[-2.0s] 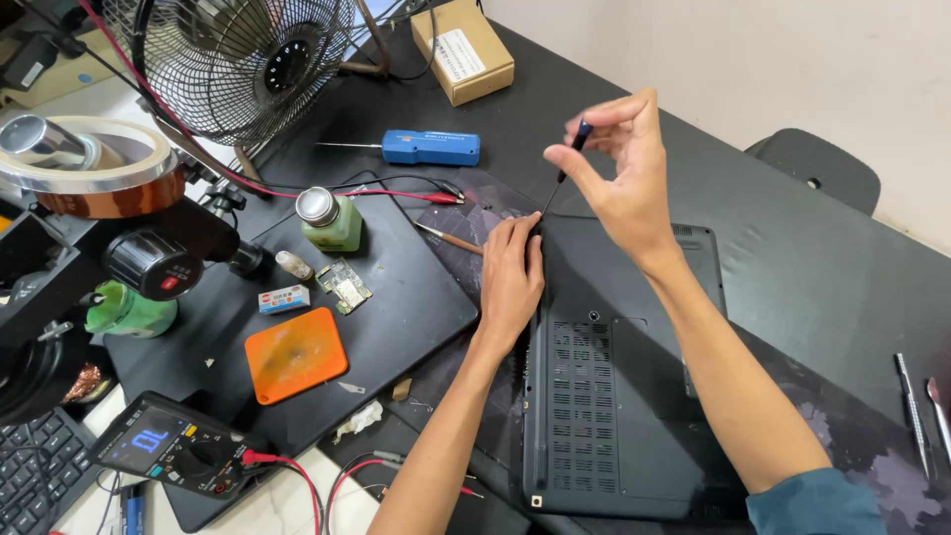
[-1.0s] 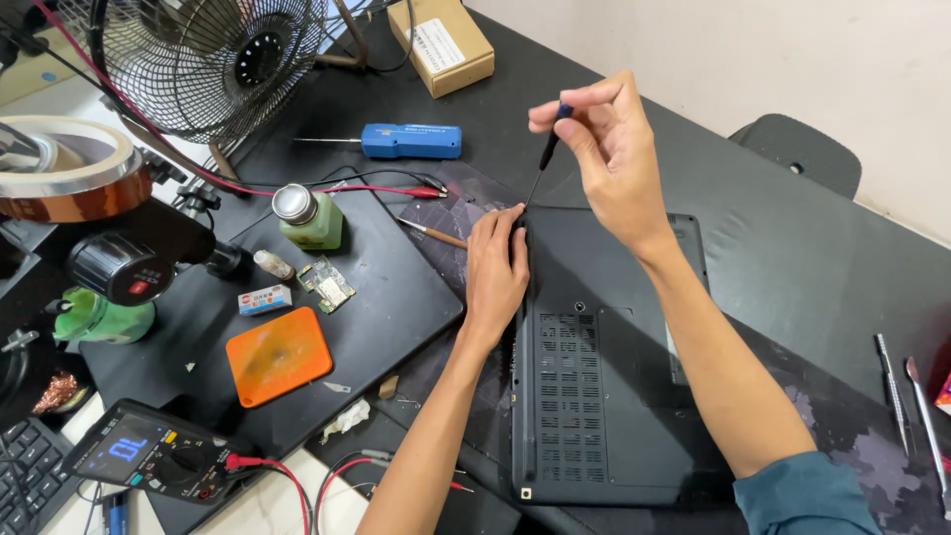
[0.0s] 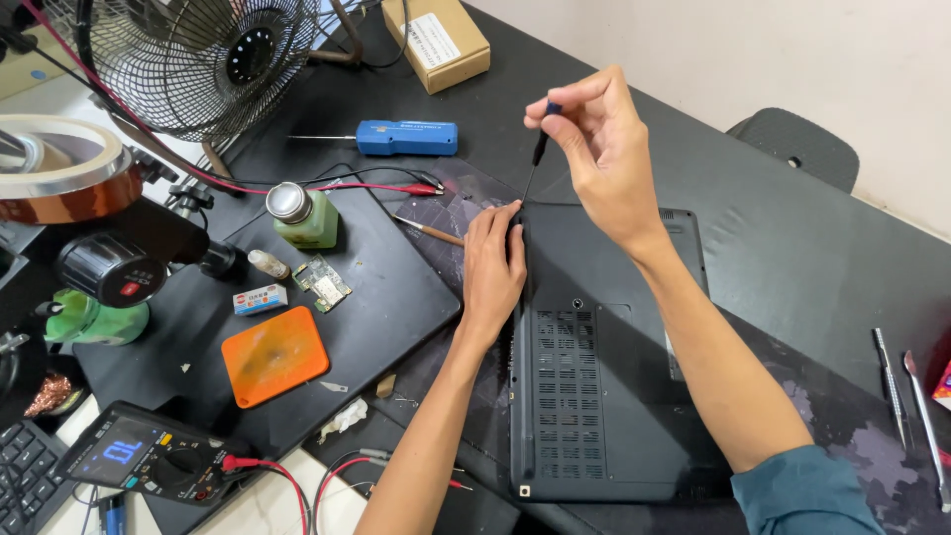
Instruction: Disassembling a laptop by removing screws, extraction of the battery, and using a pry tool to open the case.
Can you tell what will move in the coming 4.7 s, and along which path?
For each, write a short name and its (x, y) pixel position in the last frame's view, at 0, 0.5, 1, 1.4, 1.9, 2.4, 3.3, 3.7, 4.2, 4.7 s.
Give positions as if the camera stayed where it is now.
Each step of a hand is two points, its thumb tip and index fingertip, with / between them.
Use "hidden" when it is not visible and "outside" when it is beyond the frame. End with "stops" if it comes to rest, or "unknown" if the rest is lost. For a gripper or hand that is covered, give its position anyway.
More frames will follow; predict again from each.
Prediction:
right hand: (544, 119)/(560, 102) (543, 125)/(573, 98) (528, 129)/(559, 107) (522, 130)/(563, 100) (540, 123)/(571, 103) (552, 116)/(570, 95) (542, 136)/(580, 108) (542, 138)/(582, 115) (547, 135)/(567, 115) (556, 140)/(590, 106)

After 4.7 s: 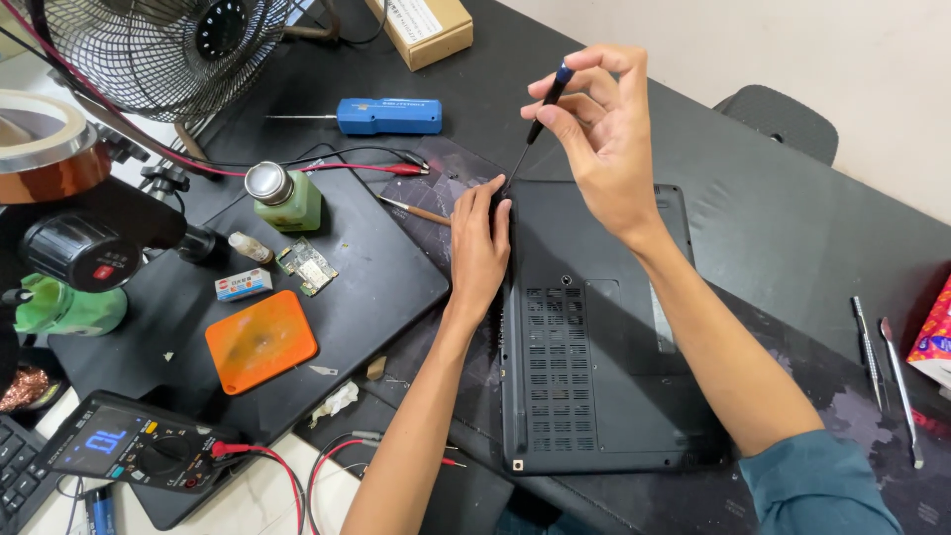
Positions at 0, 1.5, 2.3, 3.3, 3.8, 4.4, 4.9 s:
black precision screwdriver with blue cap: (535, 129) (739, 286) (740, 291) (741, 291) (738, 280) stops
metal pry tool: (902, 391) (902, 391) (902, 391) (902, 391) (902, 391) (918, 352) (720, 256)
left hand: (506, 203)/(500, 178) (437, 185)/(451, 159) (444, 199)/(460, 169) (463, 164)/(466, 160) (674, 333)/(688, 306) (611, 298)/(626, 273) (601, 304)/(610, 272)
right hand: (543, 110)/(578, 73) (736, 255)/(747, 223) (736, 257)/(747, 224) (735, 253)/(752, 224) (827, 308)/(834, 286) (918, 358)/(925, 343) (673, 280)/(671, 275)

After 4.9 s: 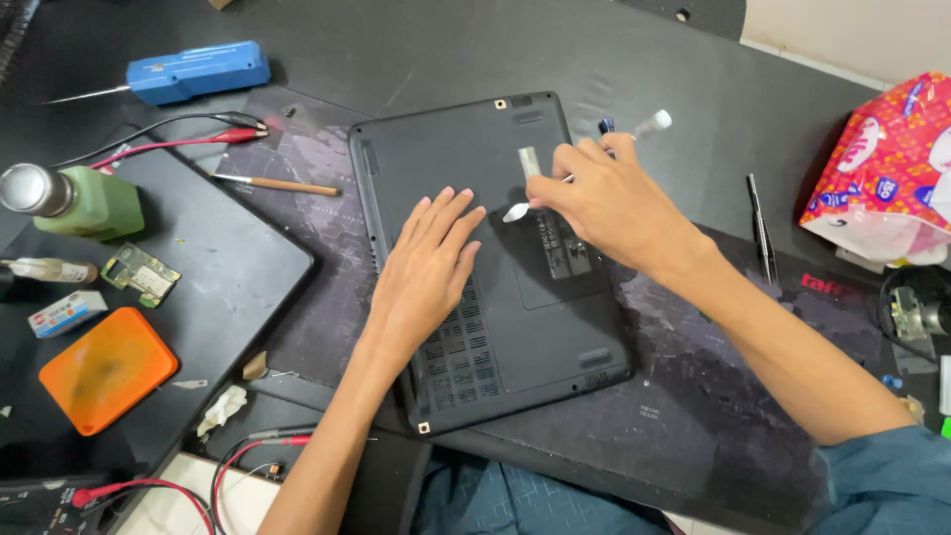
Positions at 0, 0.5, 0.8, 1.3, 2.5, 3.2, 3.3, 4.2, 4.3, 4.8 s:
metal pry tool: (587, 168) (555, 152) (556, 148) (549, 161) (603, 250) (670, 214) (724, 207) (792, 274) stops
black L-shaped laptop access cover: (535, 330) (535, 330) (535, 330) (535, 330) (538, 332) (566, 350) (571, 352) (605, 266) (621, 240) (733, 213)
left hand: (474, 246)/(477, 209) (478, 250)/(477, 210) (479, 250)/(478, 211) (481, 249)/(479, 207) (471, 279)/(485, 216) (479, 286)/(498, 264) (473, 283)/(500, 265) (575, 216)/(576, 220) (557, 205)/(561, 212) (360, 201)/(390, 204)
right hand: (540, 205)/(538, 199) (536, 193)/(534, 197) (529, 192)/(524, 192) (515, 199)/(514, 200) (552, 294)/(548, 282) (671, 223)/(662, 206) (718, 217)/(719, 195) (592, 321)/(600, 240) (607, 287)/(623, 207) (677, 194)/(706, 142)

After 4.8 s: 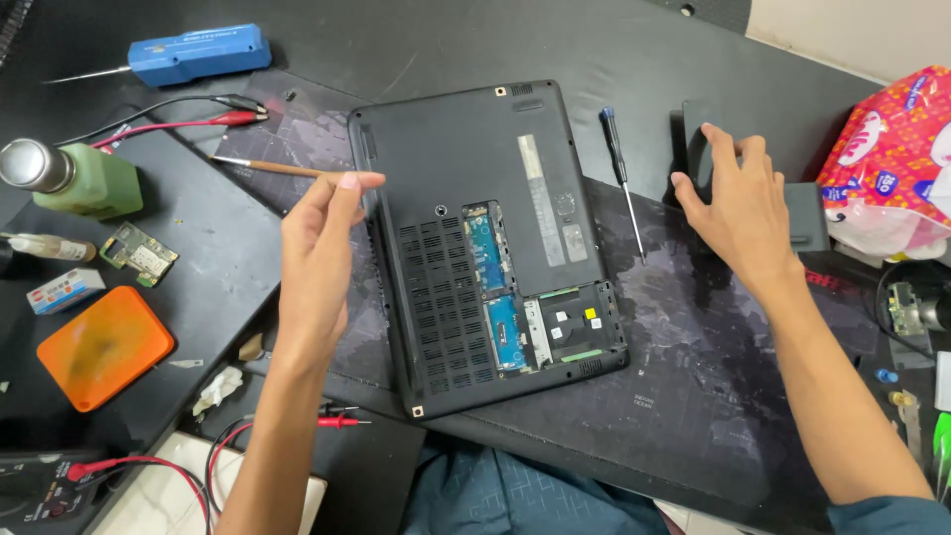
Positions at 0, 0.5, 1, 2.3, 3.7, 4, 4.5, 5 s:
black precision screwdriver with blue cap: (623, 178) (623, 178) (640, 175) (545, 421) (332, 300) (341, 296) (328, 305) (319, 323)
black laptop: (487, 247) (492, 252) (490, 246) (511, 248) (473, 276) stops
black L-shaped laptop access cover: (736, 201) (704, 225) stops
left hand: (351, 181)/(383, 186) (358, 224)/(360, 199) (367, 264)/(367, 227) (544, 146)/(529, 130) (304, 204)/(305, 186) (289, 225)/(301, 204) (337, 326)/(354, 317) (340, 328)/(351, 318)
right hand: (678, 181)/(710, 127) (627, 179)/(645, 137) (648, 194)/(641, 201) (559, 424)/(517, 403) (355, 321)/(342, 273) (347, 322)/(351, 271) (316, 328)/(319, 303) (314, 340)/(286, 333)

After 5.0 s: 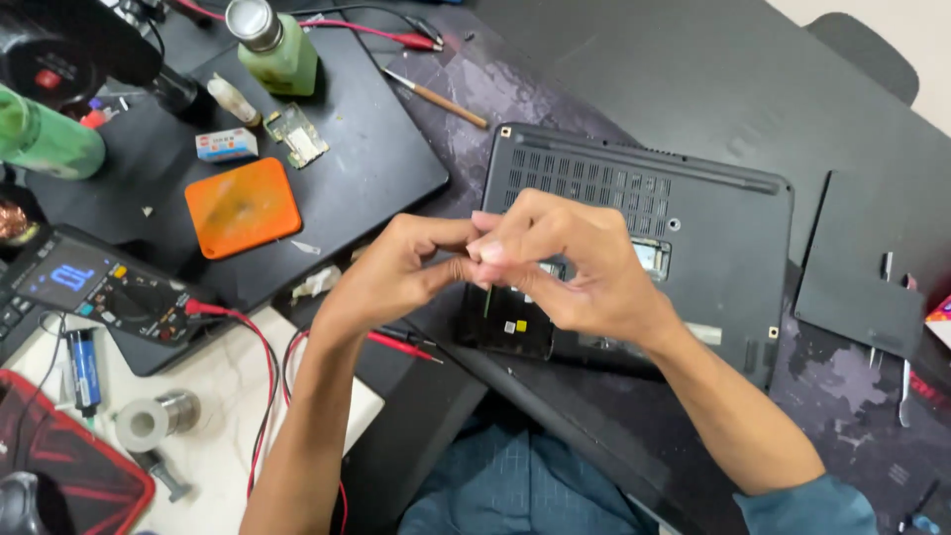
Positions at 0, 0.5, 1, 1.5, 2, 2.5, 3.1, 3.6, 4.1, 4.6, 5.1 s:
black precision screwdriver with blue cap: (487, 259) (474, 269) (476, 273) (479, 260) (472, 266) (467, 276) (490, 237) (749, 163) (881, 154) (775, 126) (773, 112)
left hand: (482, 273)/(494, 267) (482, 286)/(482, 261) (481, 300)/(469, 269) (489, 287)/(491, 248) (483, 288)/(489, 246) (488, 300)/(456, 266) (456, 304)/(458, 261) (485, 149)/(493, 141) (462, 64)/(481, 48) (606, 137)/(621, 133) (624, 154)/(631, 153)
right hand: (492, 269)/(491, 251) (472, 303)/(493, 270) (478, 302)/(499, 276) (498, 267)/(501, 244) (482, 287)/(493, 259) (461, 311)/(482, 277) (506, 249)/(520, 203) (798, 171)/(892, 146) (902, 155)/outside (788, 116)/(858, 95) (787, 100)/(832, 68)

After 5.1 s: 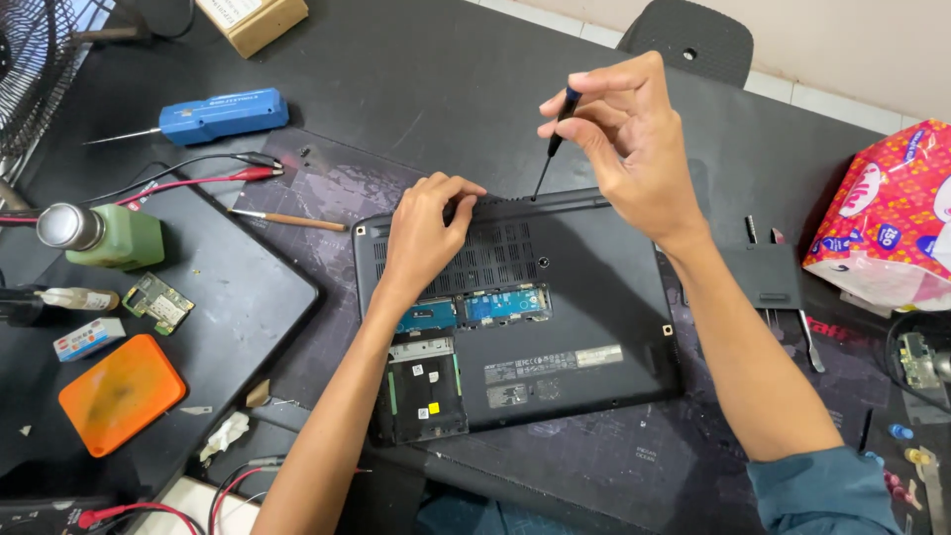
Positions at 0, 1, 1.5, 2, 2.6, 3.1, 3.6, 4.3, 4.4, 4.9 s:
black precision screwdriver with blue cap: (556, 140) (743, 131) (713, 264) (569, 164) (558, 137) (551, 135) (551, 145) (555, 134) (542, 134) (567, 143)
left hand: (470, 197)/(478, 193) (539, 271)/(504, 208) (570, 287)/(528, 213) (542, 254)/(515, 200) (569, 169)/(577, 160) (560, 171)/(548, 154) (556, 170)/(540, 157) (554, 171)/(548, 145) (550, 167)/(529, 151) (513, 220)/(506, 194)
right hand: (566, 124)/(583, 91) (780, 116)/(895, 87) (695, 260)/(697, 232) (556, 175)/(598, 138) (567, 134)/(582, 109) (551, 140)/(565, 93) (544, 158)/(537, 131) (548, 137)/(547, 108) (537, 149)/(538, 125) (565, 134)/(573, 101)

